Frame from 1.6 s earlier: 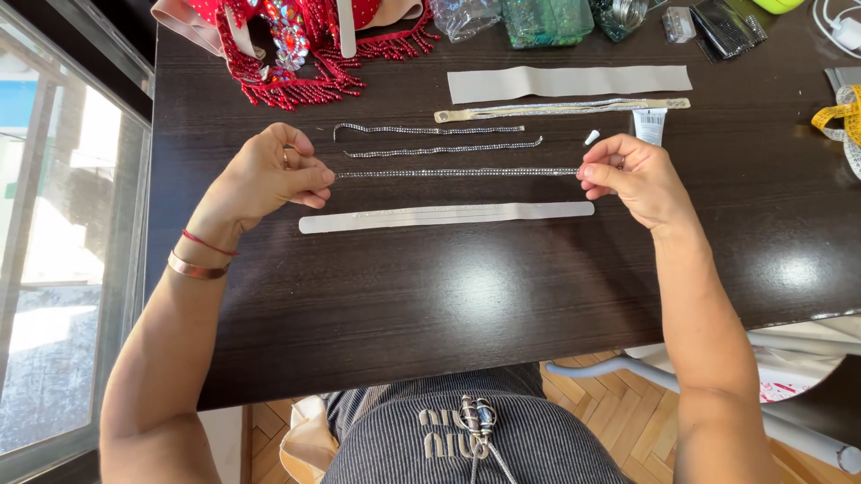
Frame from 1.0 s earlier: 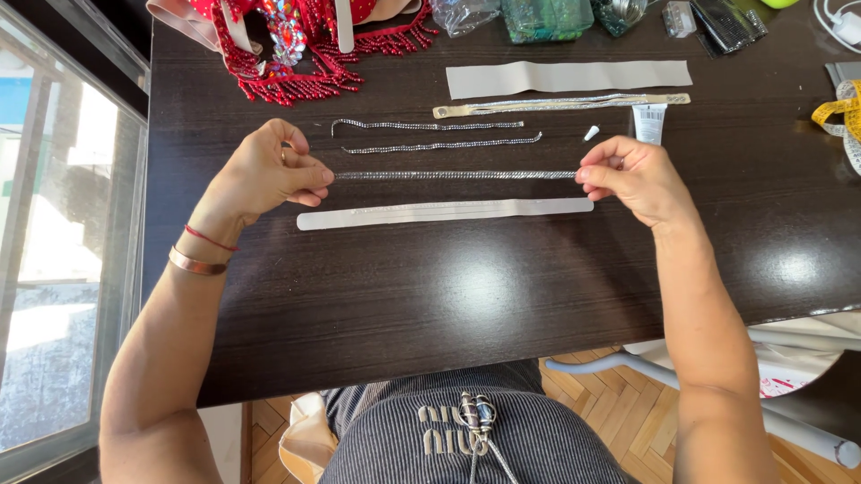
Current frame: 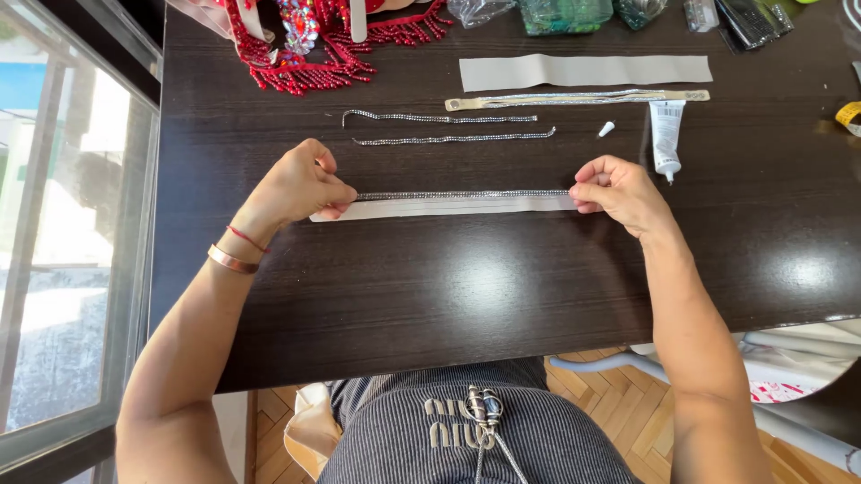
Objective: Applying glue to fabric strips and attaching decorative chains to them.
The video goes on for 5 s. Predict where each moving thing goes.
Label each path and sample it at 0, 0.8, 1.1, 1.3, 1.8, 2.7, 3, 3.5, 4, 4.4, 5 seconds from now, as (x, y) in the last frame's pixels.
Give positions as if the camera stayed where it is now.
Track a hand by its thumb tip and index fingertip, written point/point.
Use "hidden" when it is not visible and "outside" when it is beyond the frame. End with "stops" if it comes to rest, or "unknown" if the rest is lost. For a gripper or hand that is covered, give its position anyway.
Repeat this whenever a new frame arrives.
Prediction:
silver rhinestone chain: (463, 194) (463, 197) (459, 196) (461, 184) (459, 174) stops
white B-7000 glue tube: (666, 137) (666, 137) (666, 137) (666, 137) (666, 137) (604, 89) (403, 153) (371, 170) (371, 170) (371, 172) (377, 168)
left hand: (349, 197)/(333, 173) (342, 203)/(335, 176) (341, 202)/(334, 175) (347, 192)/(342, 171) (345, 170)/(345, 176) (339, 227)/(334, 230) (340, 234)/(338, 224) stops
right hand: (573, 193)/(577, 178) (572, 198)/(581, 180) (572, 197)/(582, 179) (575, 182)/(580, 168) (635, 135)/(629, 131) (590, 109)/(585, 98) (385, 178)/(401, 146) (359, 189)/(368, 172) (362, 190)/(370, 179) (365, 193)/(372, 185) (369, 188)/(380, 178)

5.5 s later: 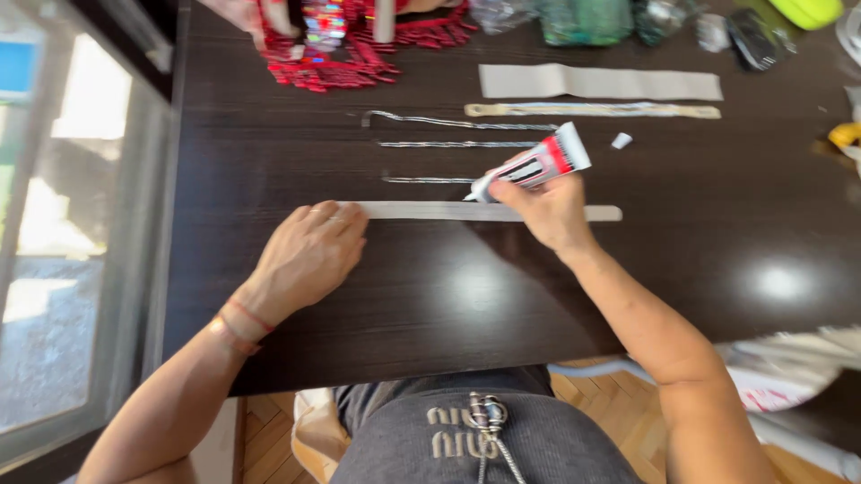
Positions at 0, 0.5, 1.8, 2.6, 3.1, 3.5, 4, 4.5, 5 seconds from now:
silver rhinestone chain: (457, 180) (457, 180) (457, 180) (457, 180) (457, 180) (457, 180) (484, 179) (497, 172) (483, 201)
white B-7000 glue tube: (530, 167) (657, 193) (646, 190) (659, 191) (692, 166) (702, 175) (710, 178) stops
left hand: (363, 239)/(362, 226) (527, 303)/(551, 269) (580, 292)/(574, 242) (578, 293)/(573, 243) (551, 338)/(546, 303) (389, 189)/(366, 191) (386, 176)/(370, 174) (368, 168)/(359, 173) (372, 198)/(360, 203)
right hand: (488, 189)/(505, 170) (618, 200)/(630, 191) (608, 202)/(615, 203) (616, 197)/(628, 189) (711, 158)/(698, 152) (728, 180)/(722, 176) (571, 181)/(570, 176) (596, 171)/(587, 164) (589, 198)/(591, 186)

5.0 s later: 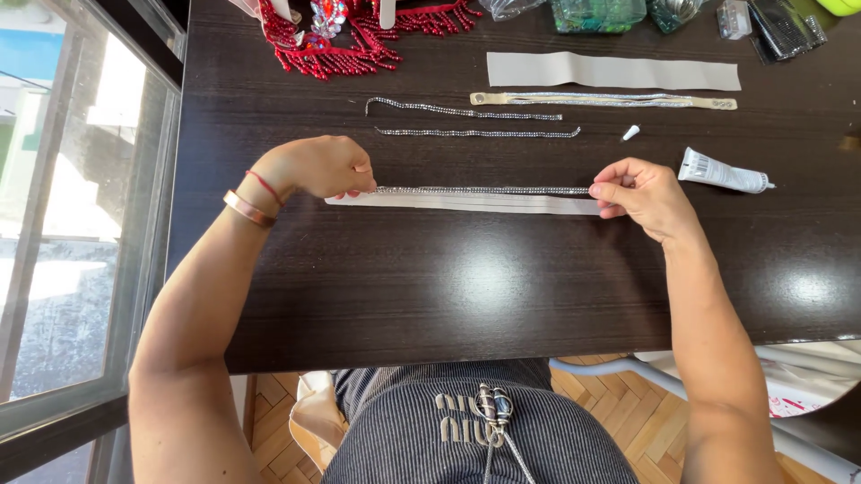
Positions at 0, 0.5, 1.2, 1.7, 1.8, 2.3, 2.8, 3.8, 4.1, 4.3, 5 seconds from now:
left hand: (372, 185)/(361, 190) (372, 183)/(360, 191) (372, 185)/(360, 189) (374, 187)/(361, 187) (375, 186)/(361, 187) (373, 187)/(361, 188) (369, 182)/(358, 186) (361, 184)/(353, 181) (361, 184)/(353, 181) (361, 186)/(353, 183) (369, 225)/(359, 205)
right hand: (595, 190)/(598, 178) (591, 193)/(595, 179) (585, 202)/(595, 185) (585, 201)/(598, 184) (584, 201)/(597, 185) (582, 202)/(598, 185) (586, 203)/(597, 188) (580, 202)/(599, 187) (582, 202)/(598, 185) (584, 201)/(601, 186) (426, 201)/(411, 190)

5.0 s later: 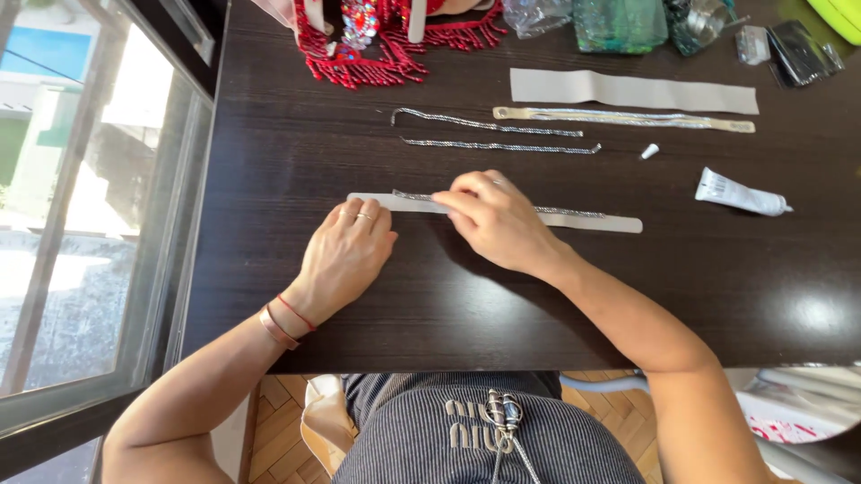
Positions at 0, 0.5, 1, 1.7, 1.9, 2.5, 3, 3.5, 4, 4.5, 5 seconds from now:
left hand: (393, 230)/(384, 211) (395, 235)/(382, 210) (395, 235)/(383, 212) (424, 244)/(414, 208) (432, 249)/(413, 208) (433, 254)/(412, 208) (432, 254)/(412, 208) (464, 292)/(456, 236) (507, 292)/(489, 225) stops
right hand: (451, 209)/(437, 199) (409, 207)/(399, 195) (406, 211)/(397, 194) (451, 216)/(438, 210) (461, 214)/(448, 209) (465, 213)/(456, 201) (464, 214)/(455, 197) (533, 184)/(531, 172) (485, 204)/(486, 181) (480, 206)/(475, 172) (489, 199)/(492, 181)

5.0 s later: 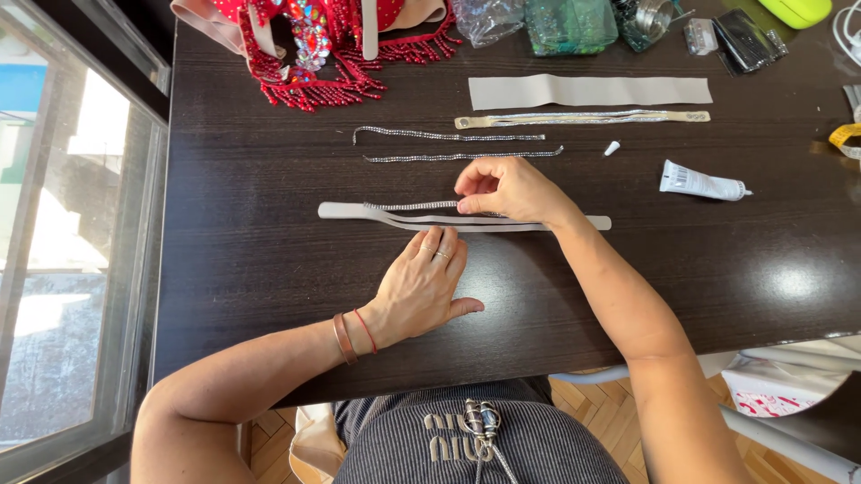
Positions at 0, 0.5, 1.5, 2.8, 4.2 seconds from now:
left hand: (485, 306)/(461, 242) (428, 265)/(383, 230) (379, 257)/(344, 232) (507, 235)/(508, 224) (466, 293)/(451, 251)
right hand: (459, 210)/(461, 193) (458, 205)/(455, 204) (579, 228)/(570, 216) (533, 230)/(533, 216) (452, 224)/(449, 200)

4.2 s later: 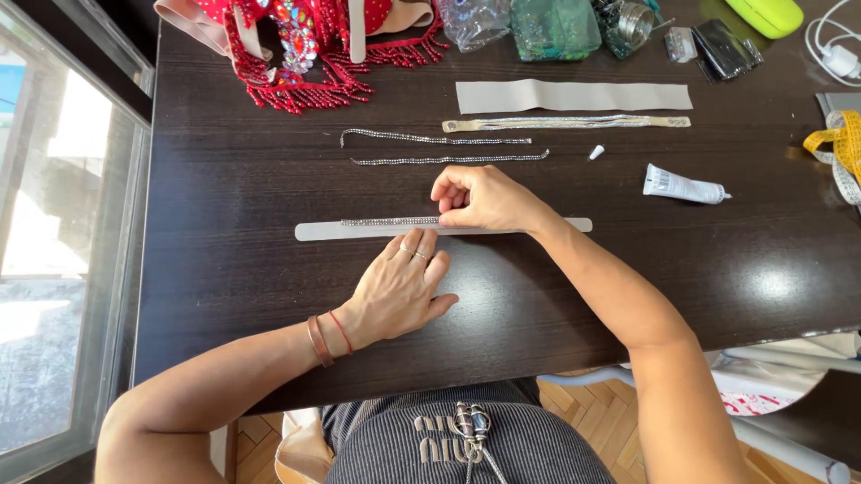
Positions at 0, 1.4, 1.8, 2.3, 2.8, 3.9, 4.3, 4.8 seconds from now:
left hand: (455, 295)/(440, 254) (458, 294)/(441, 252) (405, 225)/(402, 207) (407, 231)/(403, 220) (410, 232)/(402, 218) (412, 224)/(405, 225) (403, 230)/(395, 221) (377, 229)/(374, 222)
right hand: (441, 226)/(437, 203) (438, 226)/(430, 207) (437, 210)/(434, 205) (434, 230)/(435, 214) (436, 234)/(434, 214) (433, 235)/(439, 226) (421, 232)/(429, 224) (395, 234)/(404, 223)

